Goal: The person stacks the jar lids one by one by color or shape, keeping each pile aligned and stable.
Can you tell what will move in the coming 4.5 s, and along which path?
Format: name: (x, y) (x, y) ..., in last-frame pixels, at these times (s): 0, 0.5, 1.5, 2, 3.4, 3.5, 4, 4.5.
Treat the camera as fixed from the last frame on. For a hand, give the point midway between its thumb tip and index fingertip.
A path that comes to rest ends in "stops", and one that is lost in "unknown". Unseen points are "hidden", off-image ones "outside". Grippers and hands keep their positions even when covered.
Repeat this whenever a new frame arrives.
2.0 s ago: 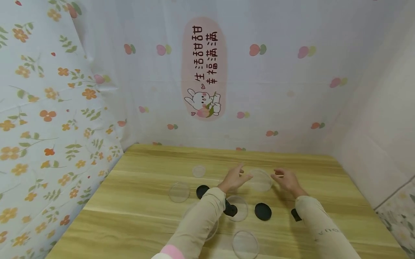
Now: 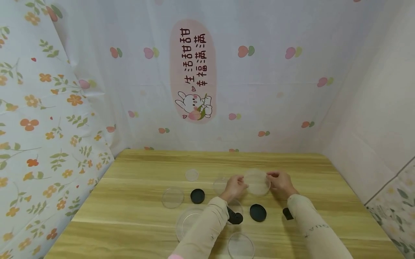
large clear plastic lid: (257, 182) (250, 176) (228, 181) (215, 193) (195, 220) (194, 222) stops
left hand: (250, 180) (242, 173) (219, 175) (209, 184) (186, 210) (186, 211) stops
right hand: (270, 176) (263, 172) (239, 176) (227, 185) (207, 209) (207, 210) stops

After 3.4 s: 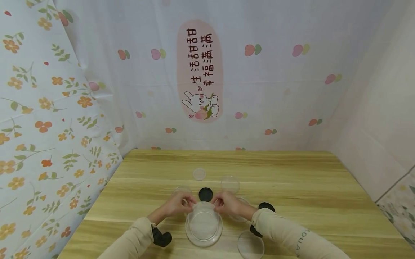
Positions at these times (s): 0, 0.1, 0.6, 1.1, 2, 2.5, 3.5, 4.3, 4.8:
medium clear plastic lid: (182, 192) (182, 192) (182, 192) (182, 192) (182, 192) (182, 192) (181, 195) (190, 192) (200, 207)
left hand: (195, 209) (195, 210) (195, 212) (196, 212) (182, 193) (175, 189) (174, 191) (184, 184) (194, 201)
right hand: (216, 208) (216, 209) (216, 211) (216, 212) (203, 189) (193, 185) (192, 188) (201, 184) (212, 201)

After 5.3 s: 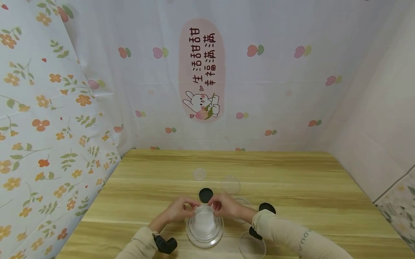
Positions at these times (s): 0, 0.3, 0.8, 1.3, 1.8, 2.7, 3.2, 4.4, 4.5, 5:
left hand: (198, 211) (199, 214) (200, 215) (201, 214) (201, 207) (229, 195) (233, 196) (231, 201) stops
right hand: (215, 211) (215, 213) (214, 214) (213, 214) (226, 202) (244, 190) (250, 189) (246, 199) stops

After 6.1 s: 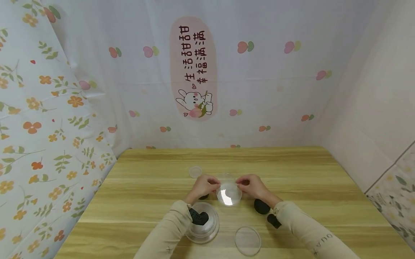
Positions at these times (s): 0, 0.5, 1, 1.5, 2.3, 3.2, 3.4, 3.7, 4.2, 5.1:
clear plastic lid: (229, 194) (220, 197) (210, 203) (203, 211) (200, 216) stops
left hand: (222, 186) (212, 189) (204, 195) (197, 201) (194, 208) (195, 209) (195, 208) (195, 202) (209, 197) (243, 221)
right hand: (240, 185) (231, 188) (222, 195) (215, 202) (212, 208) (213, 209) (213, 208) (217, 206) (233, 202) (249, 222)

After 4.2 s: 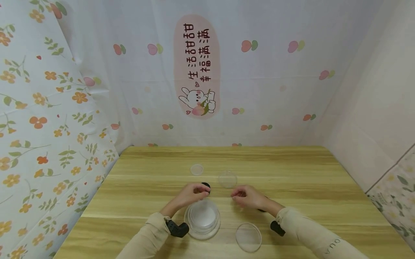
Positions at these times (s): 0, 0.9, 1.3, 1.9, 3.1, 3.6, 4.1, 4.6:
clear plastic lid: (248, 237) (248, 237) (248, 236) (244, 228) (234, 208) (233, 206) (232, 203) (228, 196)
left hand: (211, 194) (244, 218) (243, 225) (239, 219) (231, 200) (228, 199) (228, 194) (224, 188)
right hand: (235, 199) (250, 219) (251, 223) (249, 217) (241, 200) (240, 199) (240, 195) (236, 189)

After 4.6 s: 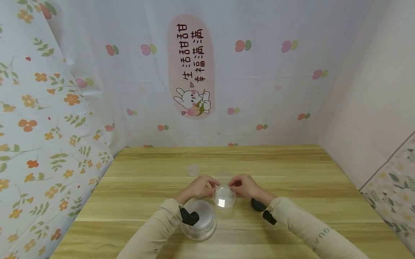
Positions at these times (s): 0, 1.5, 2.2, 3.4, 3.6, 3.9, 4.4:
clear plastic lid: (224, 197) (200, 211) stops
left hand: (220, 189) (195, 203) (194, 206) (208, 195) (214, 191) (219, 180) unknown
right hand: (232, 189) (210, 204) (209, 207) (224, 198) (228, 194) (232, 186) (234, 177)

